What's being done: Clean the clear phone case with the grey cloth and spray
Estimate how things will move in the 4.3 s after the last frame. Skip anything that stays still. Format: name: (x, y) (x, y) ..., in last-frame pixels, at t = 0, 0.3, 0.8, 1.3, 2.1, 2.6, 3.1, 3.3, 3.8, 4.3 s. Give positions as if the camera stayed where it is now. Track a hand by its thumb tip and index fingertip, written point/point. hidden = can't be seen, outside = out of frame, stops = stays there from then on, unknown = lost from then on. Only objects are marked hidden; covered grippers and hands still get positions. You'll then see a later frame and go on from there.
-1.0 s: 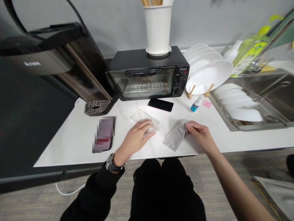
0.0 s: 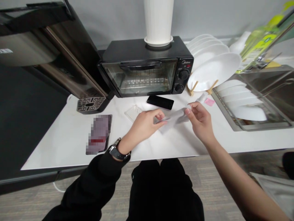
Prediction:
grey cloth: (172, 119) (174, 132) (169, 136) stops
small white and blue spray bottle: (201, 99) (201, 99) (201, 99) (199, 104) (180, 165) (194, 161) (183, 137) (182, 136) (184, 135) (186, 132)
left hand: (166, 122)/(163, 121) (162, 140)/(165, 141) (164, 149)/(166, 130) (166, 160)/(168, 134) (142, 142)/(132, 159) (143, 136)/(136, 147) (144, 138)/(136, 148) stops
right hand: (186, 109)/(186, 112) (189, 141)/(188, 141) (176, 146)/(170, 127) (193, 102)/(196, 97) (174, 163)/(178, 155) (193, 160)/(183, 141) (179, 136)/(171, 129) (176, 136)/(170, 130) (179, 135)/(174, 130) (180, 134)/(175, 127)

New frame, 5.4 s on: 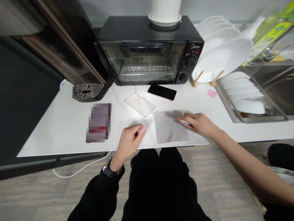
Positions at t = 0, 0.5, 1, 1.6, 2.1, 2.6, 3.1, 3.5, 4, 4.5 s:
grey cloth: (171, 126) (171, 126) (171, 126) (171, 126) (171, 126) (171, 126) (171, 126) (172, 126) (215, 123) (177, 125)
small white and blue spray bottle: (186, 123) (188, 121) (192, 120) (190, 120) (185, 137) (195, 140) (199, 88) stops
clear phone case: (139, 105) (139, 105) (139, 105) (139, 105) (139, 105) (139, 105) (139, 105) (139, 105) (161, 120) (174, 127)
left hand: (145, 128)/(137, 138) (145, 128)/(136, 137) (145, 127)/(136, 138) (145, 127)/(137, 138) (170, 138)/(160, 144) (190, 133)/(181, 134) (145, 124)/(145, 119) (168, 155)/(173, 134) (156, 129)/(152, 106) (169, 141)/(167, 114)
right hand: (182, 123)/(176, 119) (182, 122)/(178, 116) (186, 121)/(182, 116) (183, 122)/(179, 117) (184, 142)/(175, 130) (184, 142)/(179, 131) (194, 94)/(216, 71) (176, 124)/(177, 118) (216, 116)/(216, 111) (172, 140)/(166, 129)

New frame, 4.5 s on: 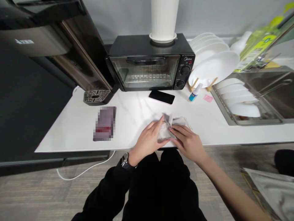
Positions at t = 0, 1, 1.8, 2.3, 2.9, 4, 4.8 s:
grey cloth: (173, 125) (181, 129) (161, 131) (171, 133) (181, 129) (168, 131) (183, 132)
left hand: (167, 141)/(165, 116) (165, 141)/(161, 114) (164, 141)/(161, 115) (163, 140)/(162, 115) (163, 139)/(161, 115) stops
right hand: (169, 140)/(164, 130) (183, 137)/(179, 134) (171, 149)/(165, 134) (170, 150)/(167, 133) (173, 145)/(170, 130) (169, 151)/(166, 134) (168, 146)/(167, 130)

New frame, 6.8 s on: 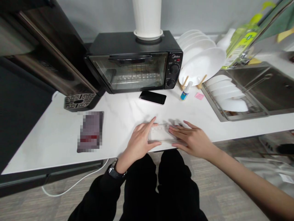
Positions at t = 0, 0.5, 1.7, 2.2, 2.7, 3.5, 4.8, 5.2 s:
grey cloth: (176, 131) (157, 130) (159, 129) (179, 130) (158, 130) (159, 129) (161, 127) (168, 121)
clear phone case: (165, 133) (166, 130) (167, 131) (166, 133) (165, 130) (161, 127) (159, 128) (161, 126)
left hand: (160, 142)/(157, 116) (161, 142)/(158, 117) (161, 142)/(158, 117) (162, 141)/(158, 116) (161, 140)/(158, 118) (158, 141)/(154, 123) (156, 138)/(148, 115) (158, 139)/(149, 115)
right hand: (167, 149)/(162, 133) (167, 158)/(159, 138) (170, 157)/(161, 139) (168, 150)/(162, 133) (163, 151)/(156, 137) (159, 140)/(154, 129) (154, 145)/(152, 131) (156, 142)/(153, 128)

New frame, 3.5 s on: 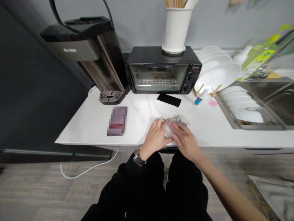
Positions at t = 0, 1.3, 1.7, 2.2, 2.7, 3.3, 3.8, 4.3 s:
grey cloth: (173, 126) (175, 124) (182, 120) (166, 130) (175, 124) (169, 128) (173, 126) (167, 130)
left hand: (172, 137)/(170, 121) (170, 134)/(165, 113) (171, 136)/(166, 114) stops
right hand: (173, 136)/(169, 126) (169, 139)/(167, 127) (170, 136)/(168, 125) (165, 141)/(163, 130) (166, 139)/(166, 127) (168, 140)/(168, 126) (171, 138)/(169, 127) (164, 142)/(164, 130)

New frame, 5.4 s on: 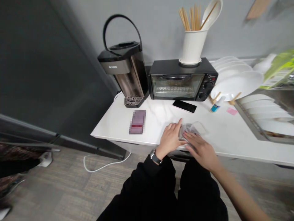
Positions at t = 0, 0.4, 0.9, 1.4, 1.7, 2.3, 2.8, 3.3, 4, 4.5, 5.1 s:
grey cloth: (186, 132) (185, 132) (203, 128) (184, 132) (201, 135) (185, 135) (194, 128) (193, 127) (185, 132) (198, 128) (181, 132)
left hand: (188, 142)/(182, 119) (184, 138)/(180, 118) (188, 141)/(182, 118) (187, 140)/(181, 118) (189, 142)/(181, 118) (186, 141)/(180, 118) (187, 140)/(180, 118) (184, 137)/(180, 118) (182, 136)/(182, 117) (184, 137)/(182, 117) (181, 136)/(180, 117)
right hand: (186, 147)/(183, 134) (184, 144)/(181, 133) (192, 138)/(191, 130) (184, 147)/(181, 135) (200, 137)/(200, 135) (185, 149)/(182, 132) (187, 141)/(190, 125) (182, 142)/(185, 129) (181, 144)/(184, 128) (183, 142)/(185, 128) (180, 147)/(180, 129)

